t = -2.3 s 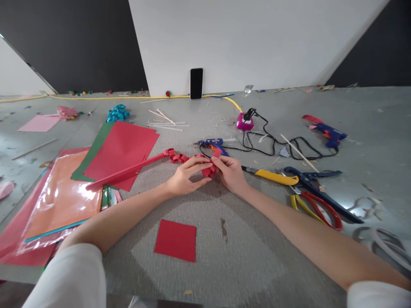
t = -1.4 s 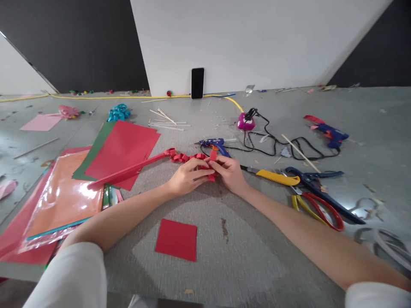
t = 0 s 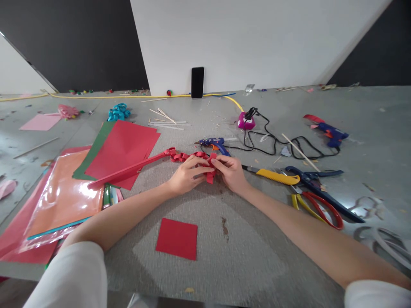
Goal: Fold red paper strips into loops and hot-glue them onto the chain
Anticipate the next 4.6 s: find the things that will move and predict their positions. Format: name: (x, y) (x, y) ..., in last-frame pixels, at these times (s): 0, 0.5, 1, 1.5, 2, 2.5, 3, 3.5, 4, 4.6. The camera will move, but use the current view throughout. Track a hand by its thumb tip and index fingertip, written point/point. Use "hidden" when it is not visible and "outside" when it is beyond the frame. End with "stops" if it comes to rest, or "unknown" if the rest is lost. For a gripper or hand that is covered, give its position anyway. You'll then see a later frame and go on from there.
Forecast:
left hand: (206, 174)/(215, 171) (207, 174)/(212, 172) (208, 176)/(213, 174) (208, 175)/(213, 174) (207, 171)/(211, 171) (207, 170)/(211, 171) (204, 167)/(209, 170) (201, 162)/(205, 166) (201, 159)/(202, 164) (201, 160)/(202, 158)
right hand: (211, 161)/(209, 167) (210, 161)/(207, 160) (209, 161)/(207, 161) (211, 159)/(208, 162) (213, 157)/(211, 163) (213, 157)/(213, 162) (212, 158)/(213, 164) (213, 158)/(210, 159) (210, 162)/(207, 155) (206, 168)/(204, 158)

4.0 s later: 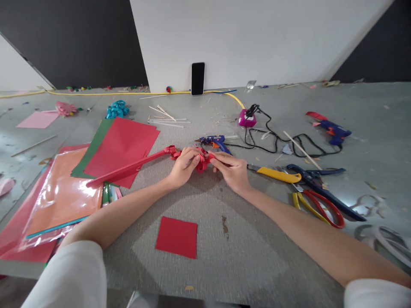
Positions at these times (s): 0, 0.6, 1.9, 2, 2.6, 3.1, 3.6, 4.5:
blue hot glue gun with orange trigger: (216, 140) (216, 140) (216, 140) (216, 140) (217, 142) (236, 127) (234, 127) hidden
left hand: (201, 157)/(202, 162) (201, 158)/(202, 156) (207, 165)/(206, 166) (208, 165)/(206, 166) (204, 160)/(204, 158) stops
right hand: (210, 160)/(207, 153) (207, 166)/(204, 156) (207, 163)/(208, 163) (209, 161)/(210, 163) (225, 148)/(225, 148) (243, 139)/(235, 143) (233, 141)/(234, 139) unknown

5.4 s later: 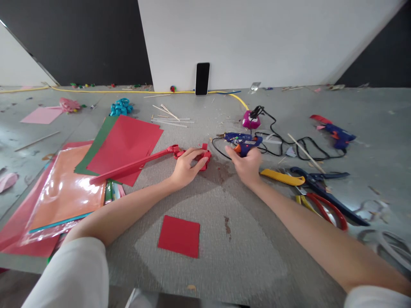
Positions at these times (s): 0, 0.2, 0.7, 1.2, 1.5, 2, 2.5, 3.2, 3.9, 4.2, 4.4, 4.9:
blue hot glue gun with orange trigger: (243, 140) (238, 143) (233, 145) (231, 144) (231, 144) (231, 144) (231, 144) (232, 145) (234, 141) (229, 140) (227, 141) (222, 143)
left hand: (207, 158)/(209, 154) (208, 158)/(209, 154) (208, 158)/(209, 154) (207, 159)/(209, 154) (207, 158)/(209, 154) (207, 158)/(208, 154) (207, 158)/(208, 153) (206, 157)/(207, 152) (206, 158)/(208, 152) (208, 159)/(210, 153) (208, 160)/(210, 155) (213, 167)/(213, 165)
right hand: (227, 146)/(236, 156) (224, 149)/(233, 158) (224, 151)/(231, 160) (223, 151)/(230, 159) (222, 150)/(229, 160) (222, 151)/(224, 156) (223, 152)/(224, 156) (223, 151)/(226, 157) (225, 148)/(232, 156) (224, 146)/(234, 148) (228, 146)/(239, 145) (217, 158)/(214, 157)

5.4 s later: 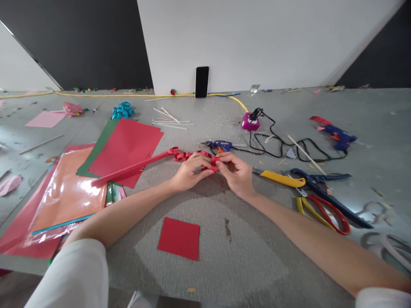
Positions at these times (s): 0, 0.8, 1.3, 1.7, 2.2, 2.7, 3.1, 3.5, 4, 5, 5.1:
left hand: (214, 172)/(214, 171) (213, 163)/(210, 168) (213, 161)/(206, 168) (210, 160)/(208, 165) (210, 158)/(206, 166) (208, 160)/(204, 167) (207, 163)/(202, 169) (206, 163)/(201, 171) (205, 164)/(202, 172) (208, 162)/(202, 170) (209, 162)/(203, 170)
right hand: (218, 162)/(217, 162) (221, 160)/(222, 163) (220, 162)/(220, 160) (219, 161)/(220, 157) (218, 162)/(218, 157) (215, 165)/(213, 161) (213, 167)/(209, 163) (214, 167)/(209, 164) (214, 167)/(209, 166) (213, 171)/(207, 170) (213, 170)/(207, 170)

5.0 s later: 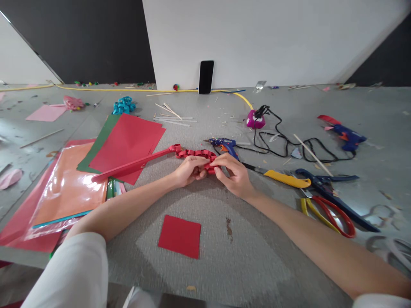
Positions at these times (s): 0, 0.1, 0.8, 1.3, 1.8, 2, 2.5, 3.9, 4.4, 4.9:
left hand: (211, 160)/(204, 168) (212, 160)/(205, 168) (212, 161)/(208, 168) (213, 160)/(207, 168) (213, 161)/(208, 168) (213, 162)/(209, 167) (211, 156)/(209, 162) (214, 163)/(211, 164) stops

